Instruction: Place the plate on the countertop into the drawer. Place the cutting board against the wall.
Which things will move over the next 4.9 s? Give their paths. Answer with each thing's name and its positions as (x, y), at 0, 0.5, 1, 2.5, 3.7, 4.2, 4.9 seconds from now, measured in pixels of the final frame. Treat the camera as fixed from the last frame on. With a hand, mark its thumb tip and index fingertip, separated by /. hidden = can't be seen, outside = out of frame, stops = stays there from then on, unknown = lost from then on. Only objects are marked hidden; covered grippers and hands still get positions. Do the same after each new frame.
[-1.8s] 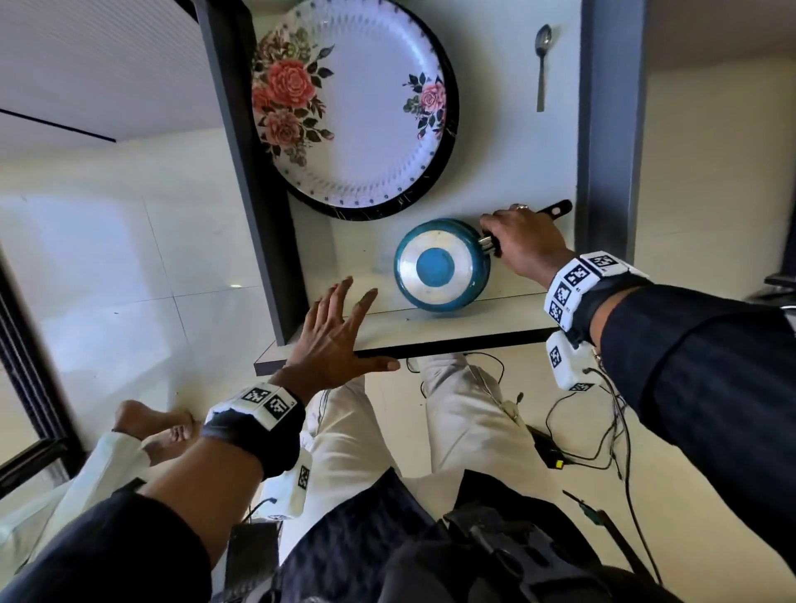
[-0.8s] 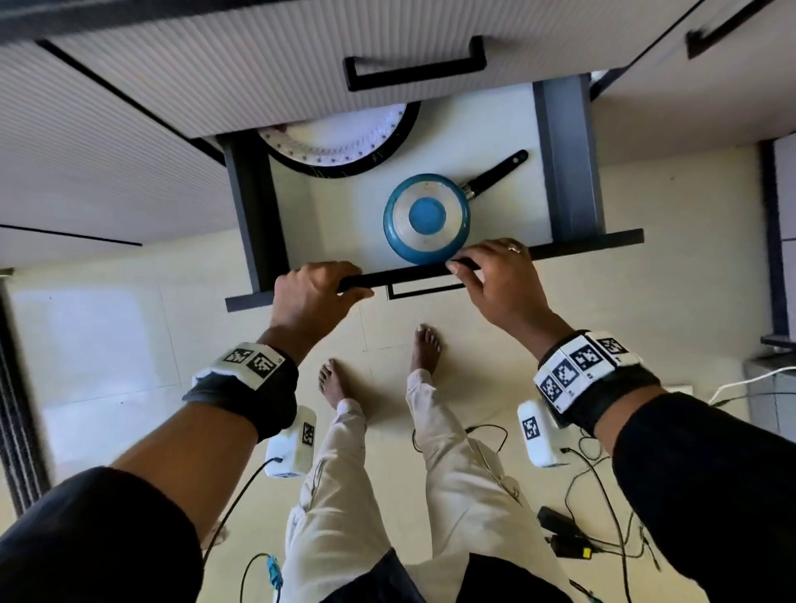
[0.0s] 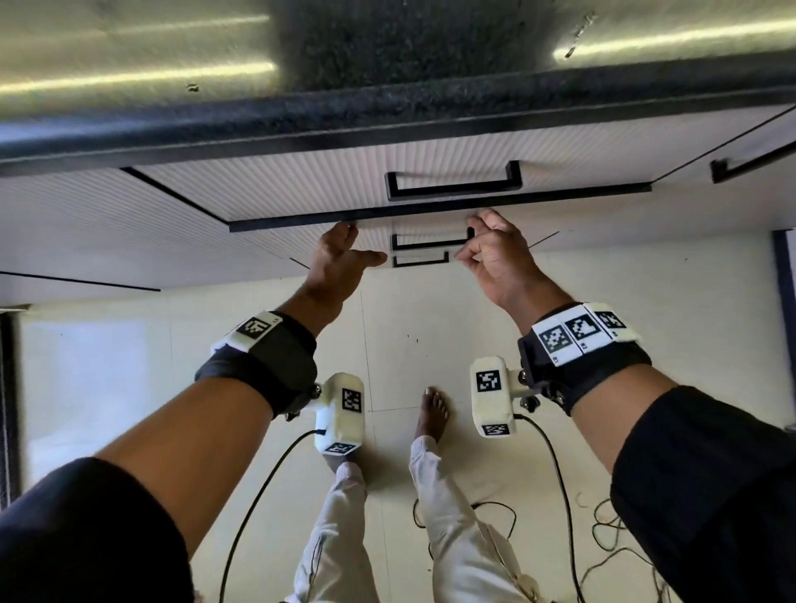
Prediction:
left hand: (380, 260)/(348, 225) (370, 274)/(373, 242) (300, 51)/outside outside outside outside outside
right hand: (464, 262)/(473, 225) (459, 257)/(455, 215) (641, 27)/outside outside outside outside outside

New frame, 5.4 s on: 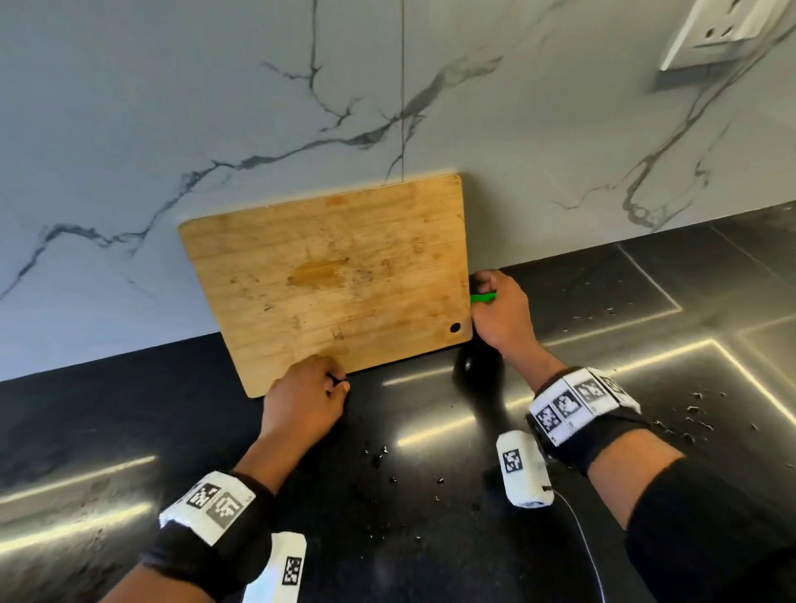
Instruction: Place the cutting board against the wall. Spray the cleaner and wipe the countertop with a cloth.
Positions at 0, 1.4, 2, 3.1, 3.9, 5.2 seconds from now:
wooden cutting board: (336, 283) (329, 263) stops
left hand: (347, 383)/(350, 378) (255, 427)/(243, 407) outside unknown
right hand: (476, 305)/(473, 280) (304, 388)/(323, 366) outside unknown

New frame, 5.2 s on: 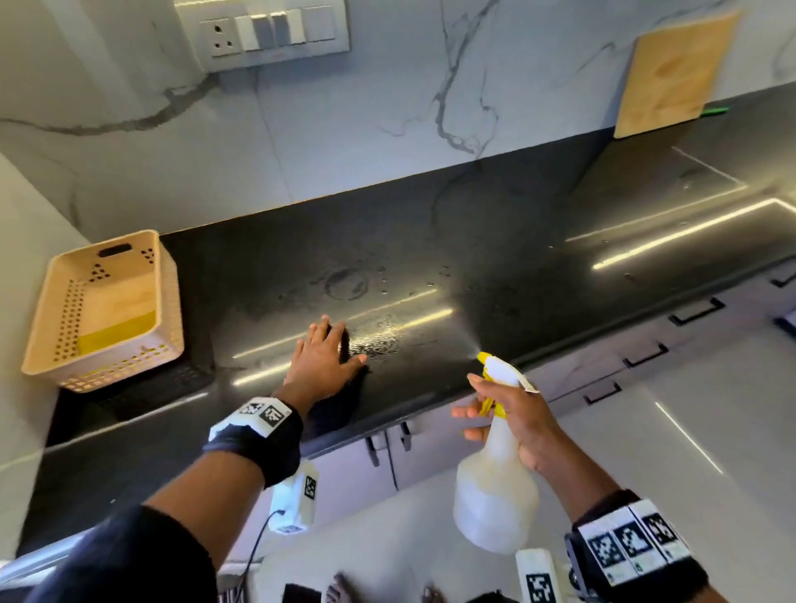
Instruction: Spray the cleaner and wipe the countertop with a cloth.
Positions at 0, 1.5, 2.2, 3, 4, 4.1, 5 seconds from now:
white and yellow spray bottle: (498, 472) (713, 381) (616, 199) outside (737, 156) (755, 160) outside
left hand: (362, 355)/(339, 323) (565, 317)/(492, 267) (574, 286)/(514, 234) (702, 241)/(625, 210) (689, 229)/(619, 197) (701, 218)/(639, 187) (752, 198)/(689, 166)
right hand: (469, 378)/(471, 365) (669, 309)/(672, 314) (586, 166)/(590, 169) (790, 206)/outside (705, 119)/(718, 123) (731, 122)/(734, 128) outside

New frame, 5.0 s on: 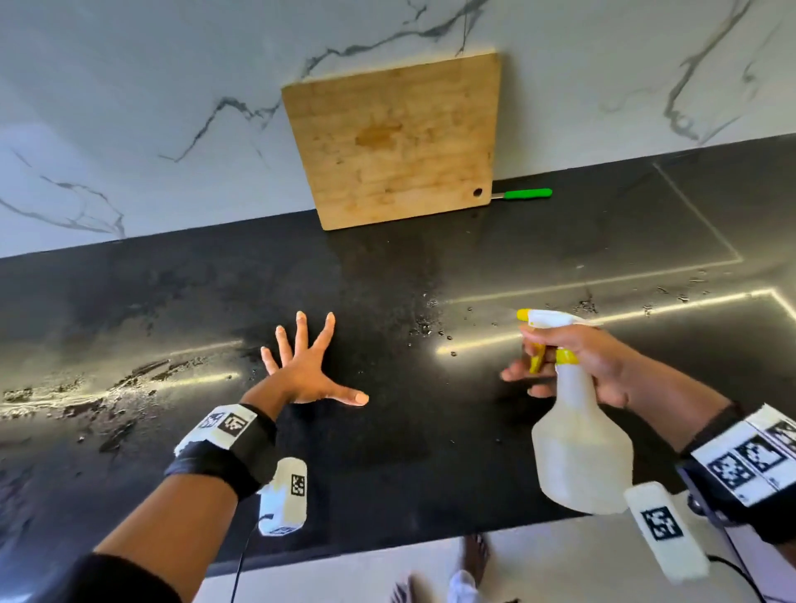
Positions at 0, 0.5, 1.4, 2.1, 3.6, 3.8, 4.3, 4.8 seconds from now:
white and yellow spray bottle: (577, 425) outside (708, 327) outside outside outside outside (764, 379)
left hand: (366, 409)/(336, 316) (447, 438)/(410, 358) (560, 324)/(505, 264) (615, 313)/(561, 248) (764, 298)/(711, 236) (760, 298)/(703, 231) (761, 298)/(705, 227) (605, 375)/(539, 324)
right hand: (513, 335)/(525, 356) (645, 521)/(654, 536) (666, 225)/(681, 259) outside outside outside outside (704, 297)/(729, 318)

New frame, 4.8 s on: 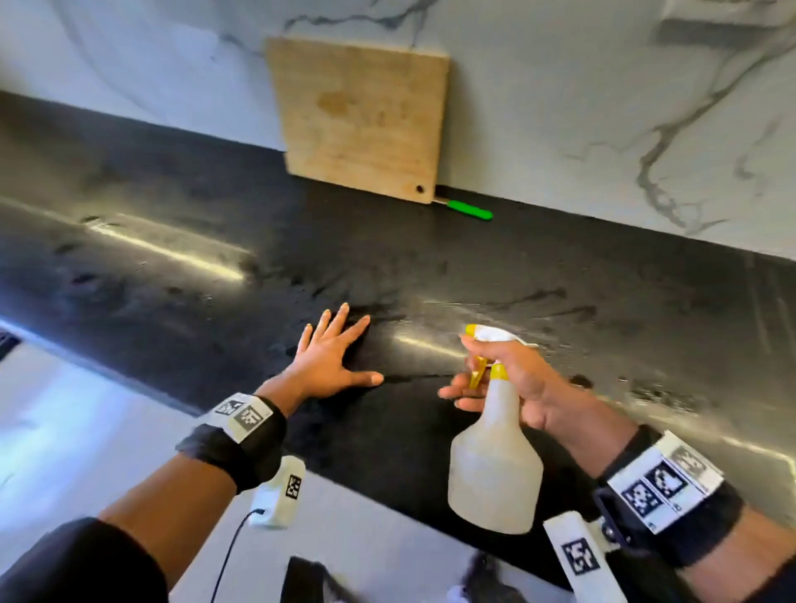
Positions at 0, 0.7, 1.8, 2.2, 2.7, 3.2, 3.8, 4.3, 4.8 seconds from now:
white and yellow spray bottle: (496, 445) (119, 395) outside outside outside outside stops
left hand: (391, 377)/(375, 313) (82, 354)/(69, 307) outside outside outside outside outside outside outside
right hand: (471, 340)/(478, 367) (81, 312)/(88, 331) outside outside outside outside outside outside outside

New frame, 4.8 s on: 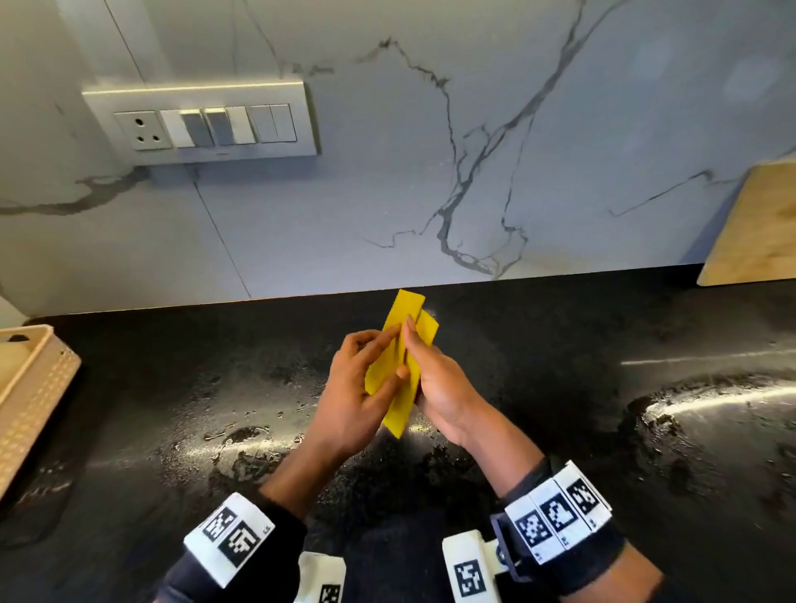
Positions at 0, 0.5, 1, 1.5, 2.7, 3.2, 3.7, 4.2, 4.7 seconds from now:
yellow cleaning cloth: (400, 361) (342, 368) (269, 321) (132, 358) (70, 482) outside outside outside (41, 517)
left hand: (400, 371)/(403, 334) (246, 383)/(237, 374) (126, 441)/(85, 426) (145, 447)/(89, 422) (14, 487)/(11, 472) outside outside outside outside
right hand: (395, 319)/(373, 338) (375, 316)/(351, 324) (225, 337)/(257, 320) (132, 391)/(129, 376) (70, 526)/(77, 487) outside outside outside (37, 544)/(73, 495)

